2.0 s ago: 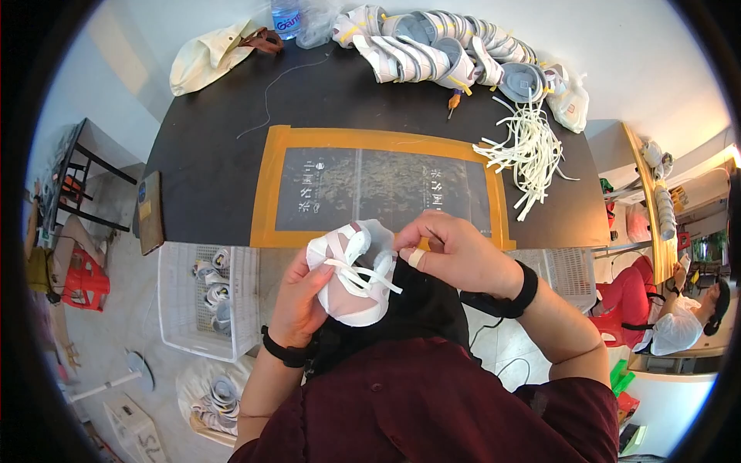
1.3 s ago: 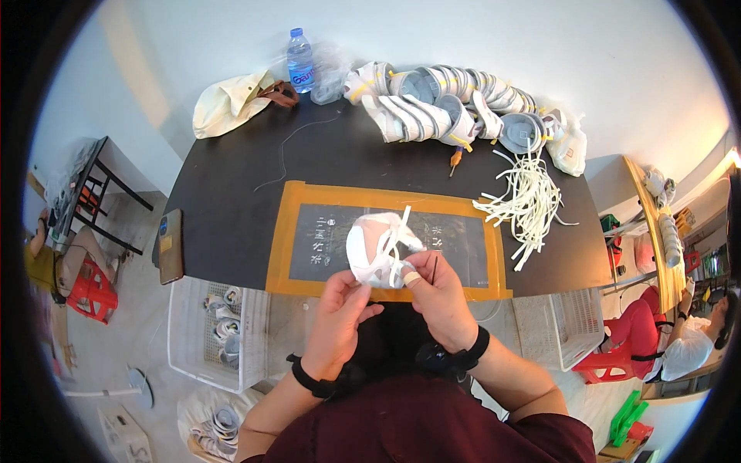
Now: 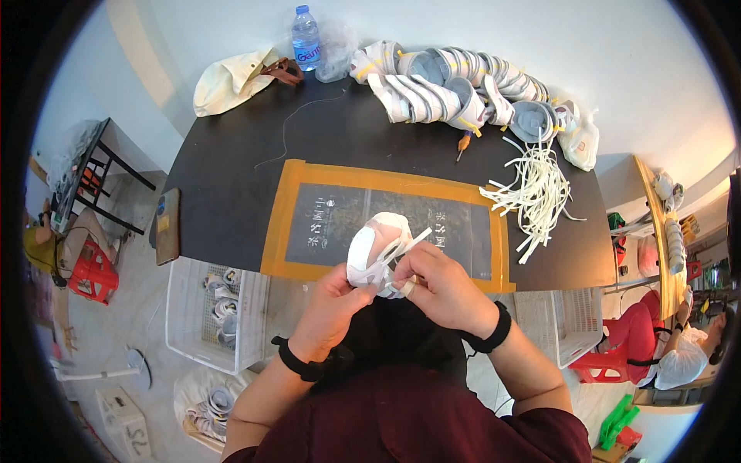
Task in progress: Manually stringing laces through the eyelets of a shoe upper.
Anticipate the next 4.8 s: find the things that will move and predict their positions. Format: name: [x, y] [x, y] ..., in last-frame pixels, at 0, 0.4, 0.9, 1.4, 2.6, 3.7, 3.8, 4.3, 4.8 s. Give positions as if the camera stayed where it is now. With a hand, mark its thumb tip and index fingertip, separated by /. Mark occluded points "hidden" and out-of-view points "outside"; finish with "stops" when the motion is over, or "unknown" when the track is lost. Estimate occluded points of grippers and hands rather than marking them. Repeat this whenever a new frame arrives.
white and pink shoe upper: [379, 252] [382, 255] [383, 258] [383, 256] [361, 219] [367, 228] [366, 230] [368, 221] [366, 220]
white shoelace: [394, 252] [400, 254] [400, 259] [399, 260] [376, 222] [383, 232] [378, 233] [384, 226] [376, 232]
left hand: [373, 286]/[376, 270] [385, 294]/[382, 265] [388, 293]/[383, 269] [388, 288]/[384, 265] [366, 245]/[360, 230] [365, 254]/[363, 244] stops
right hand: [404, 285]/[404, 279] [406, 286]/[409, 280] [408, 286]/[408, 279] [412, 278]/[416, 267] [391, 269]/[387, 250] [393, 252]/[386, 247] [392, 253]/[385, 246] [384, 257]/[376, 248] [377, 249]/[377, 244]

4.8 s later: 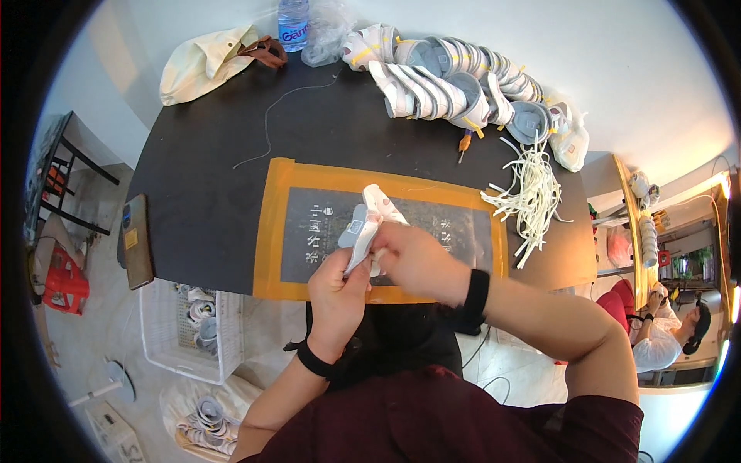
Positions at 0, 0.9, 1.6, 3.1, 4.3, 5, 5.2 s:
white and pink shoe upper: [368, 229] [372, 253] [401, 293] [413, 291] [386, 308] [396, 314] [396, 325]
white shoelace: [382, 244] [368, 261] [393, 292] [404, 288] [385, 297] [399, 303] [396, 313]
green-handled lacing hook: hidden [437, 300] hidden hidden [451, 280] [482, 295] [453, 291]
left hand: [367, 264]/[371, 257] [355, 277]/[357, 251] [382, 318]/[386, 288] [394, 309]/[397, 277] [360, 308]/[372, 293] [375, 322]/[381, 292] [378, 328]/[382, 293]
right hand: [381, 261]/[380, 254] [406, 306]/[410, 296] [417, 319]/[407, 300] [395, 321]/[414, 271] [439, 285]/[433, 271] [452, 285]/[448, 272] [426, 291]/[415, 274]

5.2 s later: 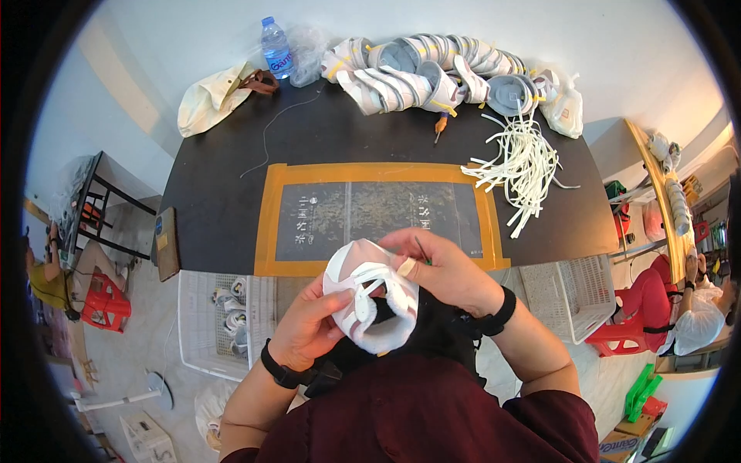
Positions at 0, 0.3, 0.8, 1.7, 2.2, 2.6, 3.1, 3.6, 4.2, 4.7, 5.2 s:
white and pink shoe upper: [370, 293] [364, 300] [359, 275] [351, 287] [359, 304] [362, 310] [345, 290] [345, 271] [348, 244] [342, 261] [349, 270]
white shoelace: [369, 281] [360, 290] [357, 263] [361, 292] [375, 309] [370, 301] [362, 289] [357, 254] [379, 234] [353, 266] [355, 281]
green-handled lacing hook: [426, 258] [419, 260] [433, 253] [401, 298] [406, 310] [412, 307] [421, 241] [413, 250] [422, 251] [429, 252] [377, 291]
left hand: [348, 292]/[358, 265] [337, 297]/[351, 256] [300, 276]/[342, 246] [337, 308]/[338, 271] [365, 312]/[369, 300] [370, 322]/[374, 316] [336, 291]/[347, 266] [277, 266]/[337, 248] [353, 292]/[340, 235] [321, 272]/[328, 241] [345, 285]/[348, 255]
right hand: [396, 258]/[386, 244] [385, 267]/[372, 251] [398, 248]/[388, 224] [379, 300]/[376, 287] [384, 320]/[389, 308] [396, 328]/[396, 316] [411, 250]/[402, 239] [392, 247]/[382, 250] [403, 232]/[386, 227] [402, 238]/[397, 230] [369, 287]/[359, 272]

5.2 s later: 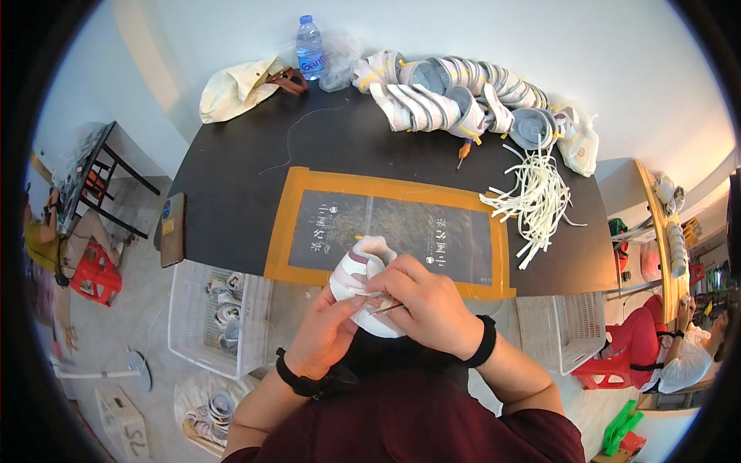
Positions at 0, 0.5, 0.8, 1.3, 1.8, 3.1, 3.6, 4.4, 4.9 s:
white and pink shoe upper: [365, 285] [365, 292] [367, 299] [367, 294] [370, 291] [365, 286] [365, 288] [353, 263] [353, 258]
white shoelace: [370, 296] [370, 302] [373, 316] [374, 323] [383, 301] [379, 293] [378, 295] [377, 280] [373, 275]
green-handled lacing hook: [391, 308] [464, 278] [449, 305] [405, 361] [430, 314] [415, 307] [413, 307] [387, 300] [384, 284]
left hand: [359, 299]/[364, 269] [336, 290]/[351, 267] [326, 301]/[347, 278] [345, 318]/[362, 292] [373, 319]/[375, 290] [373, 307]/[369, 279] [372, 305]/[370, 284] [362, 282]/[359, 262] [362, 277]/[361, 263]
right hand: [383, 303]/[376, 288] [425, 275]/[429, 268] [416, 301]/[418, 291] [391, 336]/[392, 326] [395, 318]/[400, 307] [390, 310]/[391, 300] [387, 309]/[390, 300] [392, 308]/[384, 297] [387, 296]/[383, 280]

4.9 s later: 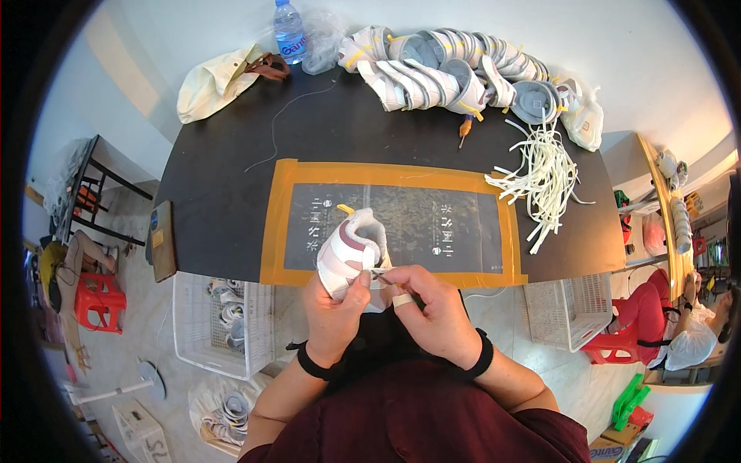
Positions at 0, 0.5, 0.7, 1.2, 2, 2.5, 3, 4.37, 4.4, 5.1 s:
white and pink shoe upper: [352, 257] [355, 252] [354, 245] [358, 240] [355, 238] [367, 269] [369, 274] [374, 223] stops
white shoelace: [375, 273] [378, 273] [375, 261] [374, 254] [374, 244] [377, 270] [377, 278] hidden hidden hidden
green-handled lacing hook: [388, 282] [389, 275] [390, 265] [385, 263] [375, 261] [405, 258] [402, 255] [400, 248] [401, 249] [432, 241]
left hand: [364, 276]/[361, 261] [363, 274]/[362, 256] [361, 268]/[359, 249] [363, 259]/[362, 238] [355, 248]/[357, 234] [362, 268]/[364, 234] [362, 269]/[360, 241] [389, 278]/[394, 243] [391, 277]/[398, 242] [365, 260]/[370, 254]
right hand: [392, 295]/[387, 277] [392, 279]/[385, 273] [390, 269]/[391, 263] [381, 265]/[384, 257] [394, 278]/[391, 262] [385, 269]/[378, 255] [386, 265]/[380, 251] [408, 259]/[408, 243] [404, 258]/[405, 243] [426, 249]/[421, 232]

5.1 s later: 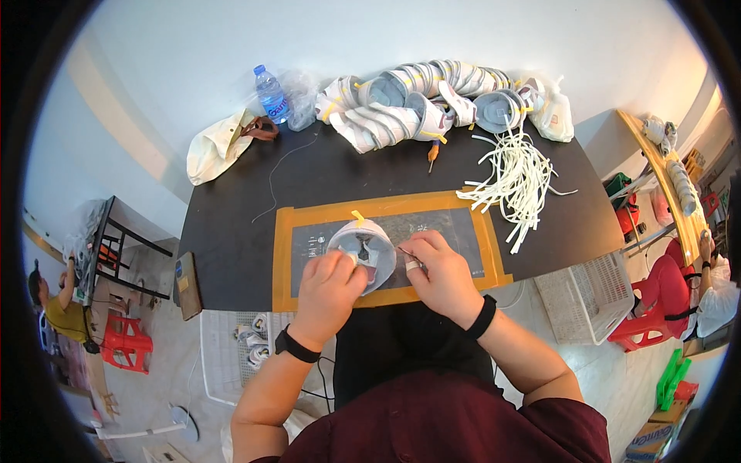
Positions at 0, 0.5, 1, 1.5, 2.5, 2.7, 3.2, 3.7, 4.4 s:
white and pink shoe upper: [361, 252] [375, 260] [364, 267] [363, 261] stops
left hand: [357, 281]/[359, 276] [366, 268]/[369, 261] [358, 257]/[359, 252] [362, 248]/[363, 241] [369, 248]/[367, 244] [369, 247]/[365, 244] [359, 240]/[353, 239] [359, 239]/[357, 240] [364, 239]/[360, 239]
right hand: [406, 265]/[400, 251] [381, 298]/[380, 287] [376, 296]/[375, 267] [373, 296]/[371, 258] [373, 293]/[374, 261] [371, 293]/[373, 262] [374, 290]/[369, 259] [376, 290]/[371, 265] [382, 288]/[369, 262]

